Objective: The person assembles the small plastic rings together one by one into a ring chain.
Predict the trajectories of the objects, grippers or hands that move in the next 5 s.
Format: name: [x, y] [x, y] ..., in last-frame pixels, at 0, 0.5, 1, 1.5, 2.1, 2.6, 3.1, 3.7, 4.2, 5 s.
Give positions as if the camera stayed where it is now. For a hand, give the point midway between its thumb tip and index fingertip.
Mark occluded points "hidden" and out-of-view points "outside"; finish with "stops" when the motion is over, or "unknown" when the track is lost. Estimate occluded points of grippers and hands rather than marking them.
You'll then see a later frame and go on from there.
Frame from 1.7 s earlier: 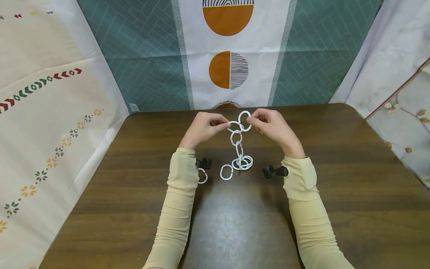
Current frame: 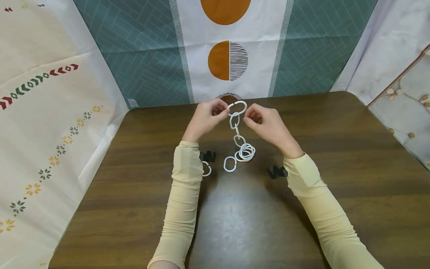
white plastic ring chain: [241, 141] [238, 137] [236, 132] [240, 147] [237, 143] [238, 142] [239, 141] [242, 141] [240, 143] [237, 141]
white plastic ring: [236, 108] [235, 109] [236, 111] [235, 112] [237, 115] [239, 113] [239, 119] [242, 121] [235, 126] [229, 125]
white plastic ring: [230, 164] [230, 164] [230, 164] [231, 136] [243, 112] [245, 113] [246, 114] [247, 109] [234, 116] [224, 116]
left hand: [227, 111] [225, 112] [226, 113] [225, 114] [227, 116] [231, 116] [232, 117] [234, 114] [225, 117] [215, 116]
right hand: [243, 119] [223, 166] [225, 165] [230, 134] [243, 117] [245, 118] [245, 119] [247, 115] [240, 113] [211, 180]

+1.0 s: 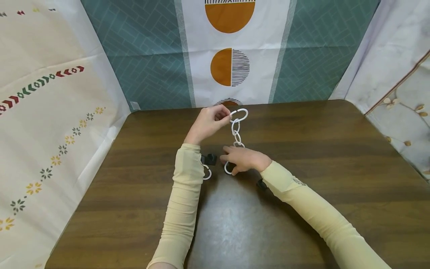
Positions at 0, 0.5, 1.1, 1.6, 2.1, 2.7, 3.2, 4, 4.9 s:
white plastic ring chain: [237, 135] [241, 150] [238, 146] [239, 146] [240, 145] [244, 145] [241, 146] [238, 144] [238, 144]
white plastic ring: [239, 115] [237, 116] [239, 119] [241, 118] [241, 123] [244, 125] [237, 129] [231, 129] [233, 126]
white plastic ring: [230, 167] [233, 139] [245, 116] [247, 117] [247, 118] [248, 113] [236, 120] [226, 119] [230, 116]
white plastic ring: [206, 172] [206, 172] [206, 172] [206, 172] [206, 172] [206, 172] [206, 172] [209, 175] [235, 107]
left hand: [229, 117] [227, 118] [229, 120] [233, 120] [234, 121] [236, 118] [227, 120] [217, 120] [219, 117]
right hand: [226, 168] [232, 138] [245, 121] [247, 122] [247, 123] [249, 119] [242, 117] [212, 183] [238, 114]

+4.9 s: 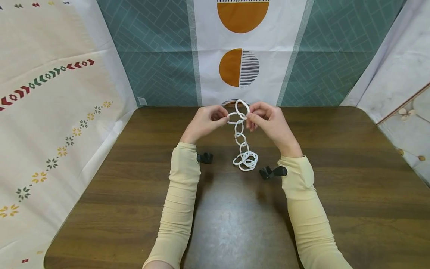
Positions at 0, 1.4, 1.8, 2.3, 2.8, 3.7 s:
white plastic ring chain: [243, 146] [246, 149] [242, 144] [220, 142] [212, 137] [245, 150]
white plastic ring: [236, 118] [247, 135] [234, 123] [210, 105] [193, 95] [195, 143]
white plastic ring: [243, 109] [247, 124] [230, 108] [204, 90] [183, 78] [182, 137]
left hand: [226, 118] [237, 122] [226, 111] [200, 91] [181, 81] [177, 139]
right hand: [245, 116] [246, 117] [250, 118] [244, 164] [247, 172] [311, 158]

